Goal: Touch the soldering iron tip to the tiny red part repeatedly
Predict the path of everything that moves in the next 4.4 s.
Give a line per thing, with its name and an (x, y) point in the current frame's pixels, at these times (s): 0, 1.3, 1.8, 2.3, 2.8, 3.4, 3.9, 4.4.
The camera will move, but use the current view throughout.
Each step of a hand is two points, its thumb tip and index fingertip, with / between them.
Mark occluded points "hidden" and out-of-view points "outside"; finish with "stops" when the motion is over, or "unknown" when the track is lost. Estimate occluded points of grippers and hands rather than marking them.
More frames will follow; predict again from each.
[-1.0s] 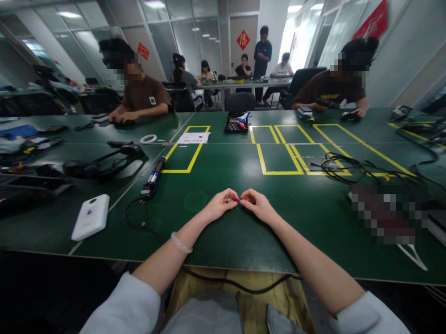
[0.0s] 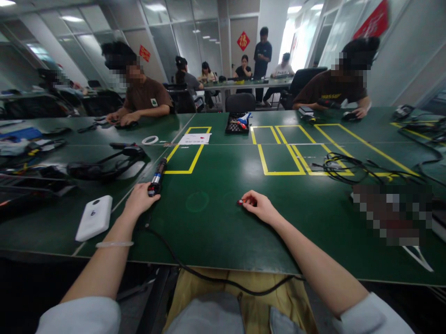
black corded soldering iron with blue label: (157, 178) (241, 183) (233, 182) (161, 181) (143, 179) (141, 183) stops
tiny red part: (240, 202) (239, 203) hidden hidden hidden (229, 200) (241, 199) (242, 201)
left hand: (159, 195)/(152, 184) (244, 207)/(238, 190) (234, 203)/(229, 184) (165, 193)/(157, 182) (146, 194)/(135, 190) (232, 193)/(236, 190) (240, 195)/(241, 200) (243, 205)/(240, 200)

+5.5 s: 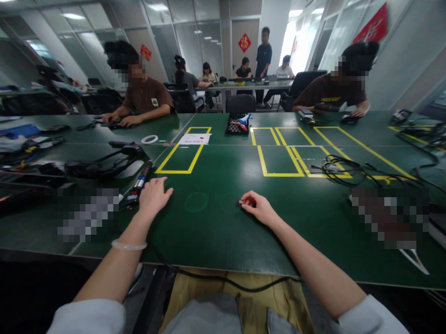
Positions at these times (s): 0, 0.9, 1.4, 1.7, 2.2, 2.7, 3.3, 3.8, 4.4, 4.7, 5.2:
black corded soldering iron with blue label: (140, 182) (149, 180) (212, 179) (238, 183) (241, 183) (230, 182) (159, 179) (150, 178) stops
left hand: (173, 188)/(167, 179) (160, 195)/(149, 187) (216, 201)/(212, 187) (239, 207)/(238, 189) (245, 203)/(238, 186) (230, 201)/(225, 183) (162, 193)/(153, 183) (153, 193)/(145, 191) (240, 198)/(244, 193) (241, 196)/(244, 193) (243, 201)/(242, 202)

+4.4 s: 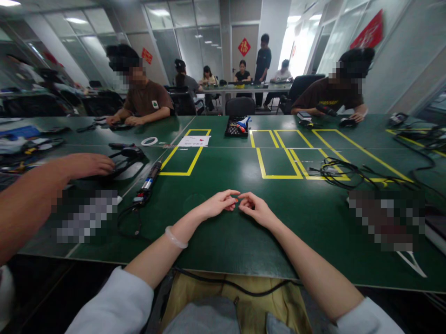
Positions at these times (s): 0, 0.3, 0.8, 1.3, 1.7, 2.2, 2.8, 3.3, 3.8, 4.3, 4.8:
black corded soldering iron with blue label: (148, 183) (148, 183) (148, 183) (148, 183) (148, 183) (148, 183) (148, 183) (149, 182) (170, 182) (229, 185) (238, 186)
left hand: (238, 200)/(241, 195) (239, 199)/(241, 196) (241, 203)/(240, 204) (241, 207)/(238, 202) (240, 209)/(237, 203) (239, 210)/(237, 203) (208, 192)/(209, 186) (151, 200)/(144, 192) (176, 200)/(169, 191) (232, 207)/(228, 191) (239, 210)/(236, 191)

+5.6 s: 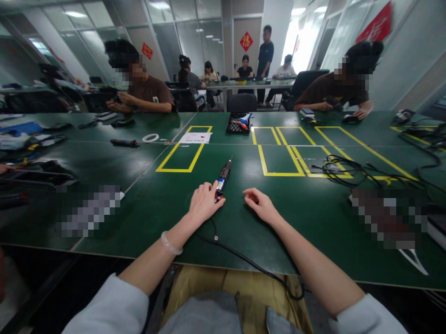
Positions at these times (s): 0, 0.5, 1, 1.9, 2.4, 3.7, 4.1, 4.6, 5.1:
black corded soldering iron with blue label: (222, 181) (165, 175) (157, 175) (156, 178) (156, 178) (159, 177) (172, 177) (229, 183) (241, 184)
left hand: (224, 199)/(218, 182) (169, 188)/(159, 180) (161, 187)/(155, 184) (240, 197)/(241, 199) (241, 198)/(240, 202) (160, 193)/(152, 181) (178, 195)/(171, 183) (230, 205)/(229, 188) (243, 207)/(240, 189)

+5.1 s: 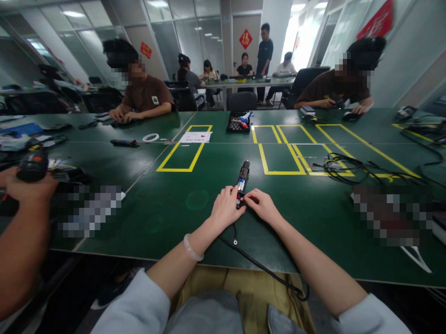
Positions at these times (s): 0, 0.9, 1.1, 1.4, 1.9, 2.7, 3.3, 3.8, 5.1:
black corded soldering iron with blue label: (242, 183) (180, 176) (158, 179) (150, 179) (148, 181) (148, 181) (148, 181) (148, 181) (154, 179)
tiny red part: (242, 199) hidden hidden hidden (197, 188) (240, 198) stops
left hand: (244, 206)/(240, 188) (182, 192)/(175, 179) (161, 192)/(152, 181) (152, 193)/(144, 184) (198, 182)/(199, 183) (239, 194)/(240, 199) (241, 202)/(240, 198) (241, 204)/(239, 199) (161, 196)/(153, 188)

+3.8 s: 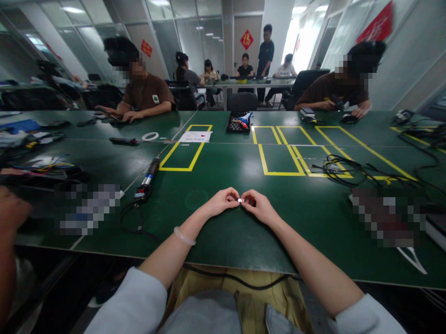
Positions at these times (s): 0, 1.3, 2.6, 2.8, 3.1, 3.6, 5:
black corded soldering iron with blue label: (148, 180) (154, 178) (241, 182) (240, 181) (234, 181) (169, 177) (148, 180)
left hand: (241, 204)/(239, 199) (161, 195)/(152, 187) (244, 204)/(236, 187) (245, 201)/(236, 187) (234, 202)/(228, 185) (169, 193)/(161, 183) (242, 201)/(246, 194)

